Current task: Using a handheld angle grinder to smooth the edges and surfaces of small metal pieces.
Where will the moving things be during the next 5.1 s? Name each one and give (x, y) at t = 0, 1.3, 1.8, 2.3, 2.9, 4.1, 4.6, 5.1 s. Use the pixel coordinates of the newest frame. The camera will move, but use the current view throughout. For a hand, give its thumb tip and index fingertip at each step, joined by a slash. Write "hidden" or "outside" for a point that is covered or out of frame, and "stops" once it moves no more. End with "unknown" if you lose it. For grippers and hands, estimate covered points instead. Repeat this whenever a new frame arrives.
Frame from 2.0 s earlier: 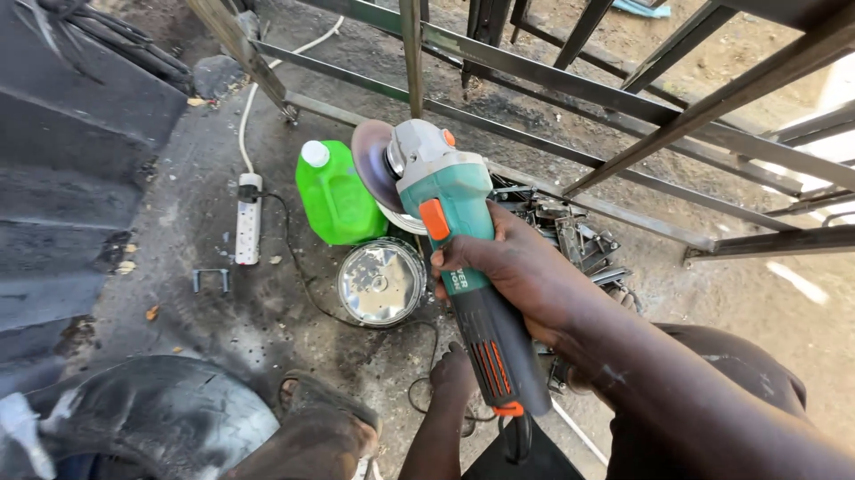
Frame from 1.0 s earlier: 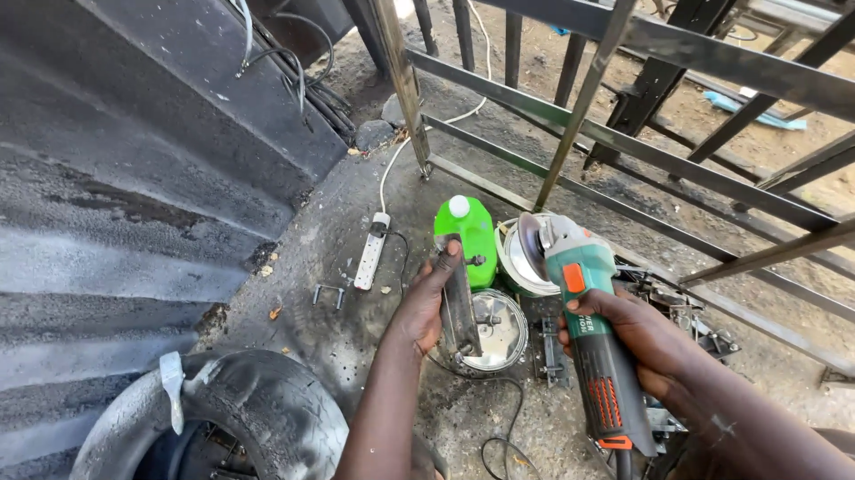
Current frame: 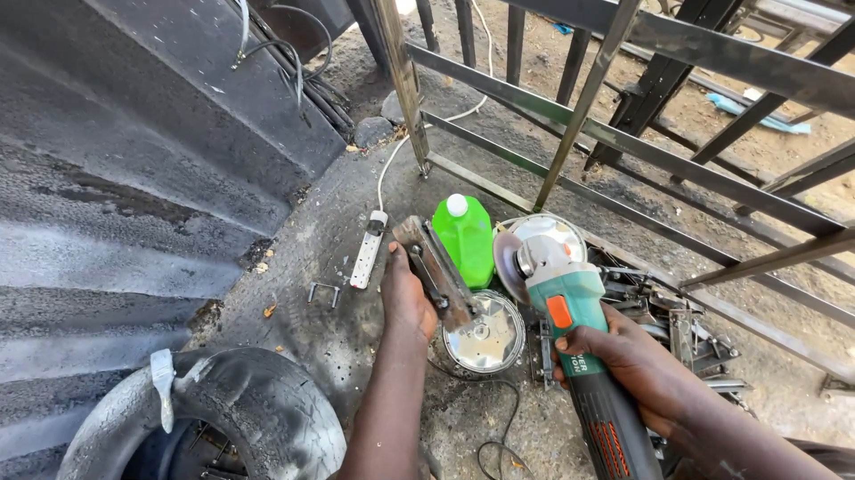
teal and black angle grinder: (577, 336) (557, 352) (554, 361) (556, 351) (568, 347) (556, 334) stops
steel latch piece with handle: (433, 272) (458, 290) (454, 289) (451, 293) (453, 295) (451, 302) (442, 299) (441, 298)
left hand: (393, 242)/(407, 242) (436, 240)/(447, 237) (431, 239)/(442, 241) (430, 240)/(443, 247) (430, 243)/(440, 246) (436, 254)/(446, 254) (424, 264)/(430, 259) (426, 258)/(436, 263)
right hand: (562, 348)/(560, 323) (543, 375)/(544, 340) (540, 382)/(537, 345) (543, 373)/(538, 336) (557, 363)/(547, 339) (543, 356)/(538, 302) (546, 370)/(535, 317) (544, 379)/(535, 327)

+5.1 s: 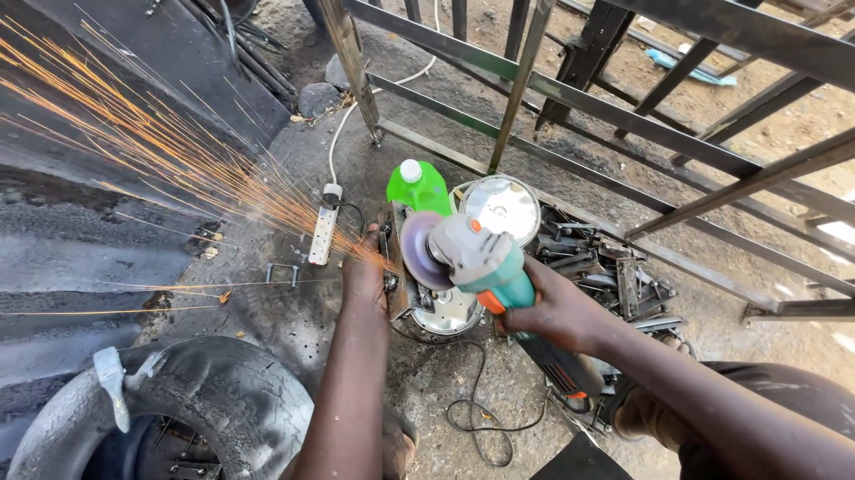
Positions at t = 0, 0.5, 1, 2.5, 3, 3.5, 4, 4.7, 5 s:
steel latch piece with handle: (398, 264) (391, 265) (390, 265) (390, 266) (389, 268) (382, 263) (390, 264) (359, 235) (336, 226)
left hand: (379, 225)/(390, 229) (377, 226)/(389, 225) (375, 226)/(383, 227) (374, 223)/(389, 230) (375, 223)/(388, 228) (374, 224)/(389, 236) (374, 225)/(387, 227) (339, 185)/(342, 206) (322, 178)/(314, 197)
right hand: (500, 331)/(490, 283) (499, 335)/(489, 286) (500, 334)/(489, 280) (502, 328)/(490, 274) (500, 332)/(488, 275) (499, 328)/(489, 275) (498, 327)/(490, 271) (497, 313)/(490, 276) (495, 314)/(490, 285)

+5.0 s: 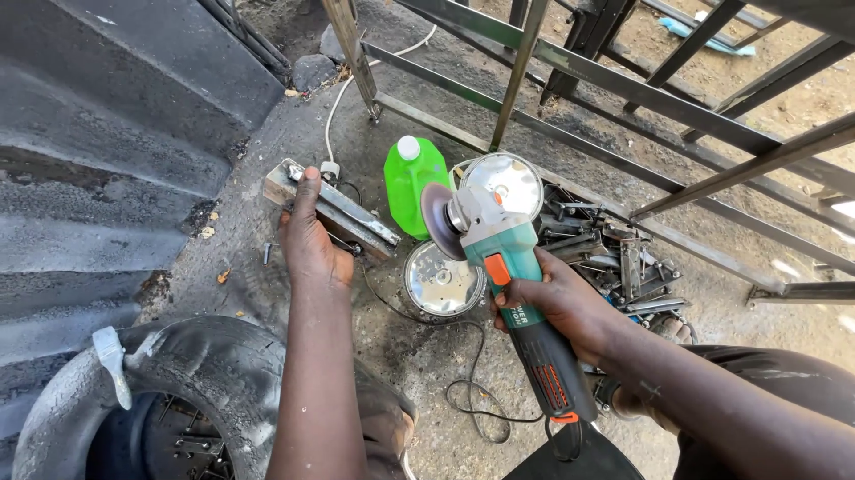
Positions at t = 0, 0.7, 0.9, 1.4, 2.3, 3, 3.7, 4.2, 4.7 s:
teal and black angle grinder: (513, 277) (511, 294) (501, 298) (499, 306) (484, 316) stops
left hand: (317, 160)/(311, 179) (307, 161)/(294, 170) (309, 162)/(295, 169) (311, 164)/(300, 166) (296, 186)/(307, 177) (305, 190)/(314, 178) (307, 190)/(319, 180) (315, 190)/(323, 176) (334, 186)/(330, 176)
right hand: (498, 304)/(493, 273) (514, 289)/(481, 298) (511, 300)/(474, 310) (502, 313)/(470, 320) (488, 336)/(470, 330) (486, 338)/(469, 325) (483, 344)/(463, 318) stops

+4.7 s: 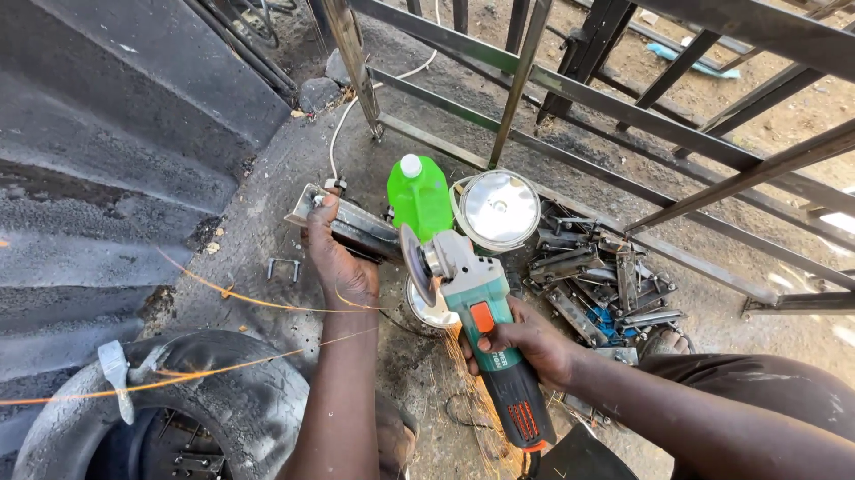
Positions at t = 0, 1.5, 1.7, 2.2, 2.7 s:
teal and black angle grinder: (486, 323) (483, 292) (484, 286) stops
steel latch piece with handle: (349, 224) (324, 225) (336, 220) (357, 215) (359, 216)
left hand: (342, 201)/(338, 192) (305, 190)/(291, 193) (326, 188)/(309, 192) (370, 187)/(349, 193) (374, 193)/(352, 194)
right hand: (483, 349)/(461, 327) (473, 332)/(481, 287) (473, 323)/(489, 282) (481, 320)/(496, 279) (485, 323)/(501, 285)

